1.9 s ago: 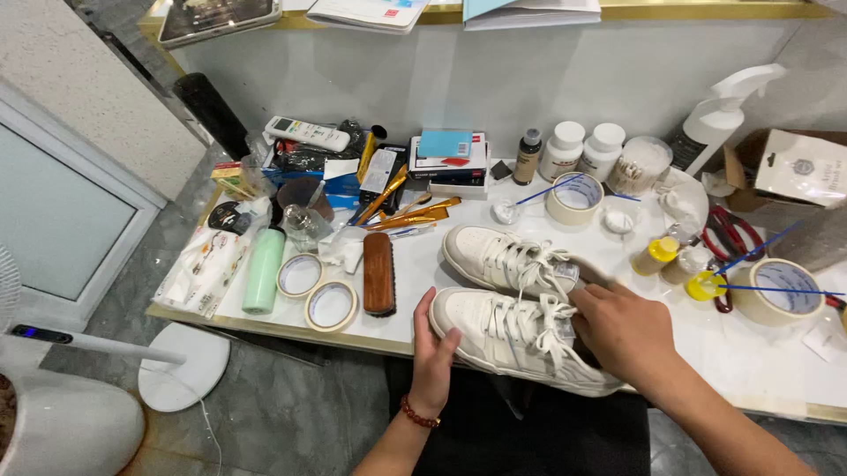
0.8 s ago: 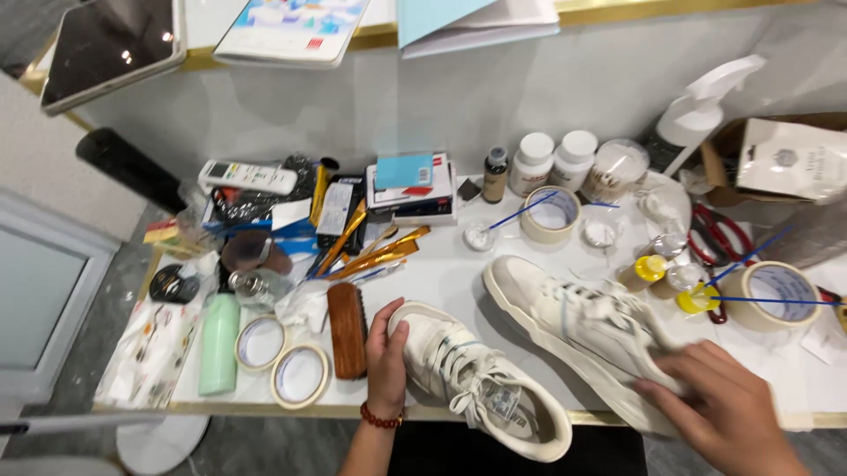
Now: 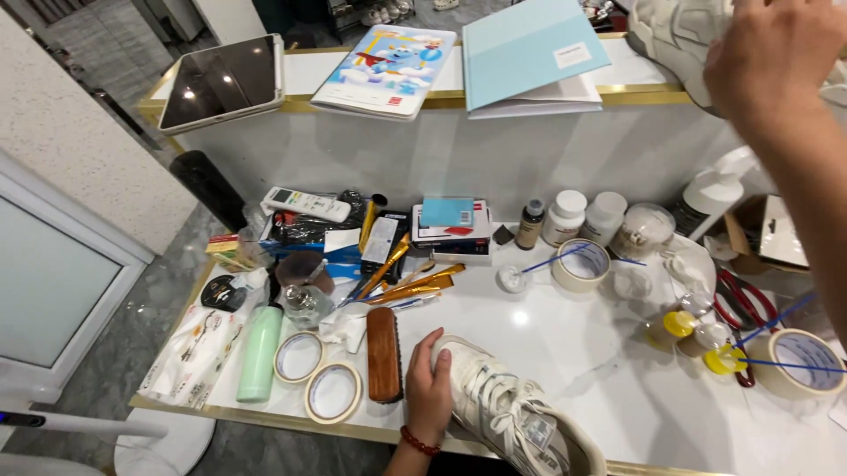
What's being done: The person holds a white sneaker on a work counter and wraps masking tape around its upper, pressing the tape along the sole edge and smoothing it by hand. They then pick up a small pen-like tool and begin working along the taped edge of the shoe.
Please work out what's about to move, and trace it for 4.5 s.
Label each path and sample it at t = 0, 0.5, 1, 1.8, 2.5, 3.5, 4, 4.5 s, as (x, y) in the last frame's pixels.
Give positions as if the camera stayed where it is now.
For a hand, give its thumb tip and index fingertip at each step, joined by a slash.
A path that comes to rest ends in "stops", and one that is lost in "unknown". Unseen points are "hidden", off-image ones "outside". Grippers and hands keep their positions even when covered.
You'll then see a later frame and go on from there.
white sneaker: (513, 410) (511, 402) (516, 401) (540, 397) (548, 412) (533, 412) stops
white sneaker: (695, 46) (648, 55) stops
light blue notebook: (532, 56) (495, 49) (366, 78) (365, 93) stops
left hand: (443, 349)/(440, 331) (450, 354)/(445, 336) (455, 351)/(449, 334) (473, 342)/(463, 293) (487, 333)/(486, 301) (519, 367)/(494, 320) (499, 362)/(491, 320) (485, 351)/(498, 329)
right hand: (736, 52)/(741, 37) (531, 53)/(537, 58) (369, 129)/(377, 87) (579, 405)/(548, 364) (575, 407)/(556, 395) (599, 437)/(594, 391) (666, 439)/(675, 411) (556, 452)/(558, 383)

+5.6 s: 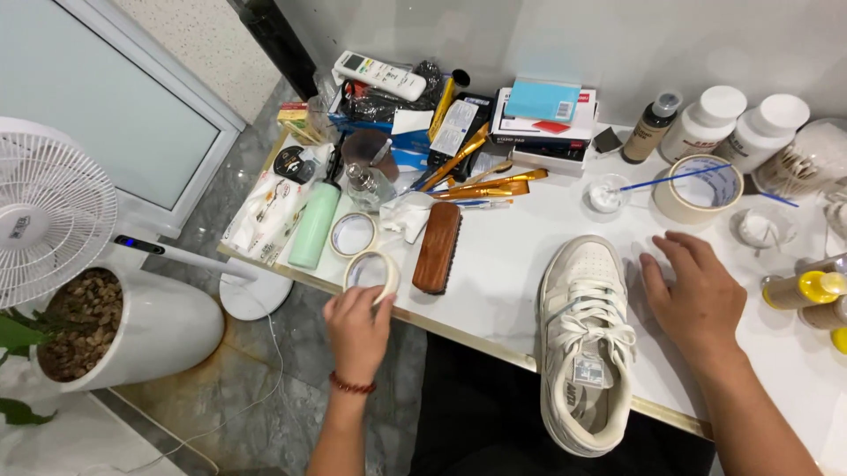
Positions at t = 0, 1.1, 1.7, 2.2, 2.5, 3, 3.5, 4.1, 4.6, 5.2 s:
narrow masking tape roll: (371, 276) (608, 216) (609, 212) (611, 212) (609, 213) (610, 213) (501, 239) (338, 300) (275, 383) (354, 312)
left hand: (391, 298)/(383, 293) (619, 256)/(614, 226) (613, 263)/(618, 232) (609, 263)/(622, 236) (609, 266)/(620, 237) (611, 267)/(625, 234) (518, 273)/(513, 252) (380, 319)/(348, 301) (321, 397)/(292, 382) (391, 332)/(364, 312)
right hand: (646, 259)/(658, 246) (632, 252)/(639, 215) (623, 250)/(634, 234) (621, 256)/(634, 237) (620, 259)/(632, 244) (623, 258)/(634, 244) (681, 233)/(691, 226) (663, 290)/(667, 290) (663, 278)/(654, 274) (676, 250)/(665, 252)

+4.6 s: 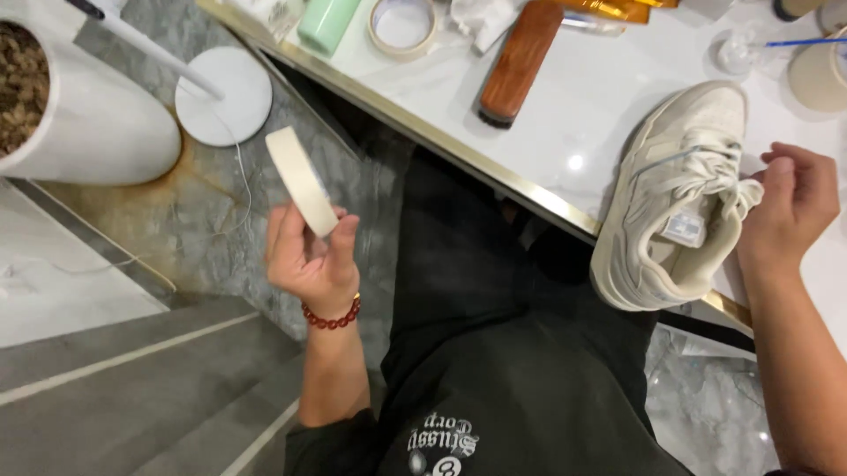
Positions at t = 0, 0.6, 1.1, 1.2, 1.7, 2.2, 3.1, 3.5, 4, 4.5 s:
narrow masking tape roll: (302, 181) (433, 97) (656, 28) (651, 25) (660, 42) stops
wide masking tape roll: (821, 73) (821, 73) (821, 73) (821, 73) outside (837, 122) (837, 118) (828, 81) (827, 108) (789, 97)
thin blue paintbrush: (805, 42) (805, 42) (805, 42) (805, 42) (805, 42) outside outside stops
left hand: (354, 215)/(318, 190) (470, 147)/(439, 109) (647, 82)/(674, 42) (642, 81)/(667, 44) (782, 75)/(797, 45) (773, 50)/outside outside outside (841, 141)/outside (800, 120)/(829, 88)
right hand: (777, 172)/(765, 166) (814, 138)/(792, 141) outside outside outside (832, 148)/(846, 135) outside (825, 125)/outside outside outside

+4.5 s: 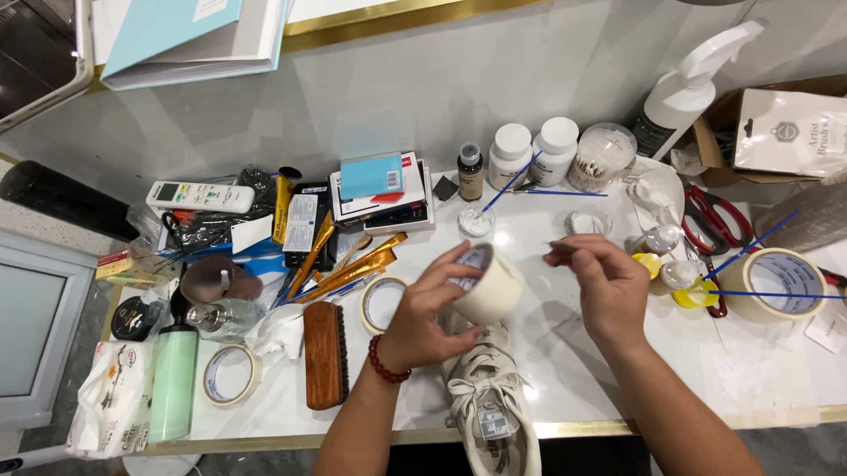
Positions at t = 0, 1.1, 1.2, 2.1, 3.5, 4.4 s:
white sneaker: (490, 397) (490, 397) (490, 397) (486, 390) (510, 462) (481, 464)
wide masking tape roll: (486, 284) (465, 257) (470, 263) (522, 277) (552, 366) outside
small dark sandpaper piece: (562, 247) (450, 193) stops
left hand: (481, 328)/(480, 304) (462, 300)/(451, 275) (466, 308)/(459, 282) (470, 298)/(467, 259) (455, 375)/(471, 352) (446, 404)/(452, 378)
right hand: (572, 256)/(561, 249) (481, 260)/(478, 228) (496, 259)/(493, 248) (585, 241)/(585, 242) (601, 386)/(599, 384) outside

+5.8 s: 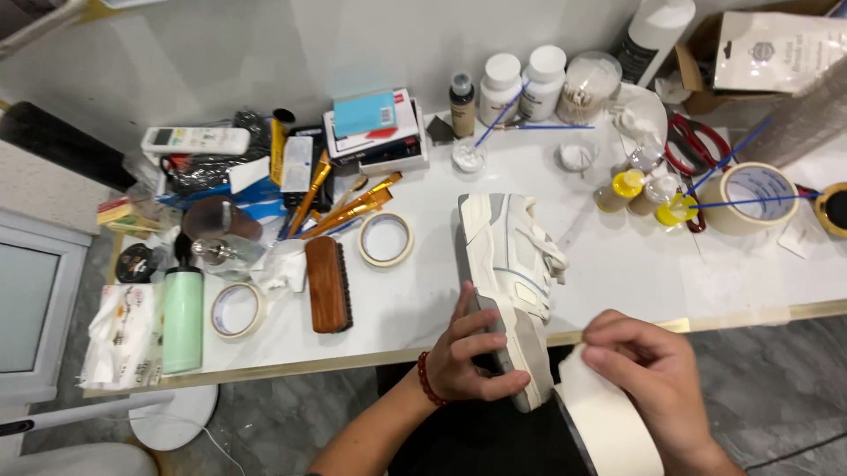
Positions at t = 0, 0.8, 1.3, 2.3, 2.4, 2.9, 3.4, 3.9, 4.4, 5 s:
white sneaker: (508, 294) (515, 285) (521, 246) (521, 246) (521, 246) (521, 246) (521, 246) (521, 246) (521, 246) (526, 255)
wide masking tape roll: (606, 426) (596, 427) (586, 401) (596, 371) (597, 370) (599, 394) (593, 410) (599, 426) stops
left hand: (527, 370)/(524, 383) (510, 399)/(506, 356) (565, 333)/(552, 326) (560, 297)/(553, 296) (564, 292)/(556, 288) (571, 310)/(560, 306) (557, 317)/(551, 314) (560, 320)/(553, 315) (556, 328)/(549, 323) (551, 327)/(543, 324)
right hand: (590, 355)/(588, 349) (575, 352)/(575, 345) (575, 330)/(574, 321) (624, 393)/(626, 397) (628, 393)/(629, 389) (628, 407)/(636, 375) (604, 398)/(585, 375) (592, 402)/(559, 364) (578, 406)/(550, 368) (570, 396)/(541, 350)

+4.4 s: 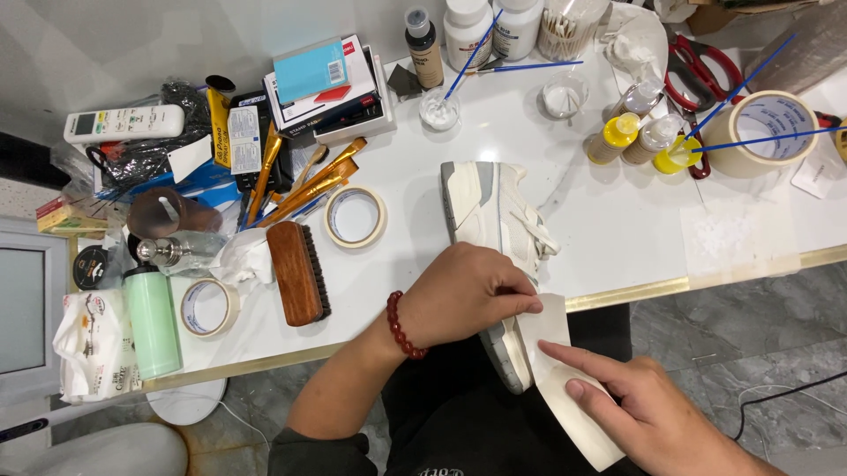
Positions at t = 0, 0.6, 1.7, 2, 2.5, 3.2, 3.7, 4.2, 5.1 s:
left hand: (537, 310)/(530, 303) (532, 309)/(523, 305) (525, 303)/(523, 289) (529, 303)/(522, 290) (530, 300)/(520, 291) (528, 304)/(521, 293) (526, 301)/(522, 293) (522, 302)/(516, 295) (526, 298)/(518, 279)
right hand: (565, 386)/(537, 343) (555, 379)/(525, 328) (555, 378)/(510, 326) (558, 380)/(517, 337) (554, 380)/(509, 337) (555, 384)/(514, 347) (560, 384)/(520, 343) (559, 388)/(511, 343) (556, 384)/(511, 342)

